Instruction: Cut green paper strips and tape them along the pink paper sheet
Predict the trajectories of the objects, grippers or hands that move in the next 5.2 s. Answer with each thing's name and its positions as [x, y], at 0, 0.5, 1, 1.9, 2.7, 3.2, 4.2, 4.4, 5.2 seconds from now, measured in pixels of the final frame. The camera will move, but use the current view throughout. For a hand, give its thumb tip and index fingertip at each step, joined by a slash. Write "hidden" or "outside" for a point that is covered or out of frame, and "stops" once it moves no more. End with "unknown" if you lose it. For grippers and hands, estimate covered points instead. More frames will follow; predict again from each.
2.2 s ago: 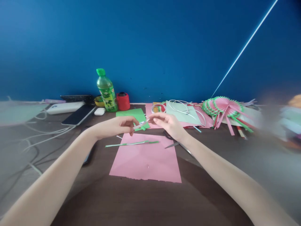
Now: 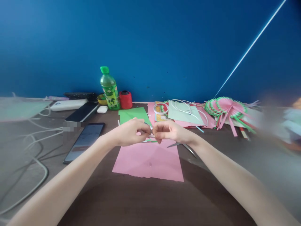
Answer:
green paper strip: [148, 141] [148, 141] [148, 141] [139, 142] stops
white piece of double-sided tape: [151, 127] [147, 132] [146, 134] [153, 140] stops
left hand: [146, 135]/[148, 141] [143, 136]/[145, 142] [135, 131]/[133, 133] [147, 140]/[149, 141] [147, 139]/[149, 141] [146, 139]/[150, 140] [147, 139]/[150, 140] stops
right hand: [154, 136]/[156, 138] [162, 131]/[164, 134] [155, 135]/[158, 137] [155, 138]/[158, 140] [157, 138]/[159, 140] [155, 139]/[159, 141] [155, 141]/[159, 141] [155, 141]/[160, 141] [156, 141]/[161, 139]

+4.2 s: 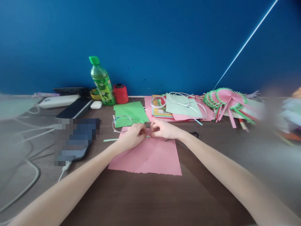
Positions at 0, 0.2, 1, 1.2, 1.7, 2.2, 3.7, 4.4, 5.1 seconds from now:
green paper strip: [134, 137] [134, 137] [133, 137] [133, 138] [133, 138] [133, 137] [137, 133] [140, 130] [143, 130]
black-handled scissors: [180, 137] [180, 137] [180, 137] [180, 137] [173, 141] [173, 139] [192, 131] stops
left hand: [143, 134]/[146, 136] [144, 135]/[145, 136] [144, 135]/[145, 136] [143, 136]/[145, 136] [143, 135]/[145, 136] [145, 135]/[145, 136] [145, 129]/[146, 135] [149, 129]/[151, 129] [151, 130]/[152, 134]
right hand: [151, 136]/[155, 136] [151, 136]/[156, 136] [152, 136]/[157, 134] [152, 136]/[156, 133] [162, 135]/[164, 133] [177, 140]/[171, 139] [156, 128]/[157, 131] [155, 132]/[155, 135] [157, 131]/[155, 134]

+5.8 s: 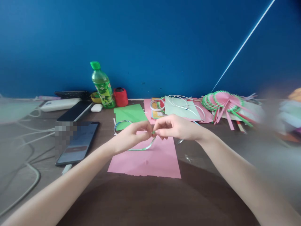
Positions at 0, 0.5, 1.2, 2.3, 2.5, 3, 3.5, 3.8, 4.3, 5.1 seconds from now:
green paper strip: [147, 148] [145, 138] [150, 133] [142, 126] [141, 127] [143, 132] [143, 132] [145, 134] [145, 132] [144, 119]
left hand: [150, 134]/[152, 137] [128, 120]/[127, 124] [148, 130]/[153, 129] [142, 128]/[146, 133] [144, 127]/[147, 133] [151, 127]/[157, 132] [151, 127]/[158, 132] [151, 128]/[158, 134] [150, 128]/[157, 132] [139, 119]/[142, 118]
right hand: [156, 134]/[156, 138] [162, 125]/[161, 128] [169, 116]/[167, 118] [175, 101]/[163, 102] [161, 114]/[154, 115] [152, 123]/[149, 127] [154, 124]/[150, 129] [154, 124]/[150, 129] [159, 118]/[155, 120] [185, 102]/[182, 105]

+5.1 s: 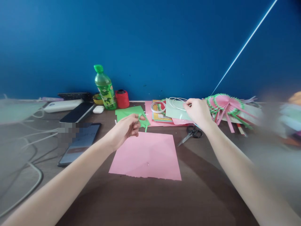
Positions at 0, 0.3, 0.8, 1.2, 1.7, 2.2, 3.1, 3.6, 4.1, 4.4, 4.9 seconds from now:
green paper strip: [145, 121] [148, 124] [152, 131] [154, 131] [154, 132] [155, 133] [152, 129] [156, 122] [154, 125] [153, 125] [148, 141]
pink paper sheet with torn edge: [146, 156] [146, 156] [146, 156] [146, 156] [146, 156] [146, 156] [146, 156] [146, 156] [150, 161] [146, 162] [146, 162]
thin tape roll: [124, 129] [124, 129] [124, 129] [124, 129] [124, 129] [124, 129] [124, 129] [124, 129] [121, 129] [117, 128] [117, 127]
left hand: [140, 121]/[144, 120] [147, 127]/[147, 124] [148, 134]/[150, 132] [152, 131]/[152, 135] [152, 131]/[152, 137] [155, 133]/[154, 137] [144, 128]/[145, 131] [129, 127]/[127, 130] [140, 154]/[134, 138] [135, 152]/[129, 137] [147, 144]/[147, 152]
right hand: [186, 105]/[183, 108] [175, 107]/[169, 107] [154, 134]/[154, 136] [156, 132]/[156, 134] [157, 133]/[156, 136] [157, 134]/[156, 137] [159, 132]/[159, 134] [163, 123]/[162, 127] [164, 126]/[161, 129] [163, 127]/[159, 131] [154, 141]/[148, 145]

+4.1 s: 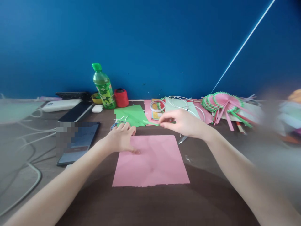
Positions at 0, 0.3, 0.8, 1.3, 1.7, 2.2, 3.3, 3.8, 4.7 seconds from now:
green paper strip: [153, 124] [152, 124] [147, 139] [145, 138] [145, 139] [145, 137] stops
left hand: [139, 153]/[133, 137] [134, 151]/[128, 136] [146, 142]/[146, 151] [134, 141]/[136, 146] [131, 141]/[133, 145] [128, 138]/[130, 140] [127, 138]/[128, 137] stops
right hand: [163, 125]/[160, 128] [162, 126]/[158, 129] [153, 140]/[147, 144] [157, 138]/[154, 140] [160, 145]/[159, 147] [164, 137]/[164, 138] stops

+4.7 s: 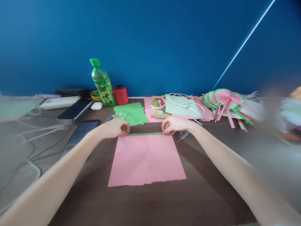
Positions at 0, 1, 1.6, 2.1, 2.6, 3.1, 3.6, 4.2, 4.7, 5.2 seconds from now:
left hand: [126, 135]/[127, 135] [126, 135]/[127, 135] [122, 135]/[123, 135] [117, 134]/[118, 134] [117, 135]/[117, 135] [141, 130]/[145, 122] [148, 139]/[155, 129] [149, 140]/[158, 133] unknown
right hand: [164, 135]/[164, 133] [164, 135]/[164, 133] [164, 135]/[164, 133] [164, 135]/[164, 133] [164, 135]/[164, 133] [164, 134]/[165, 133] [163, 135]/[165, 133] [163, 135]/[165, 132] [163, 135]/[167, 132] [167, 136]/[175, 131]

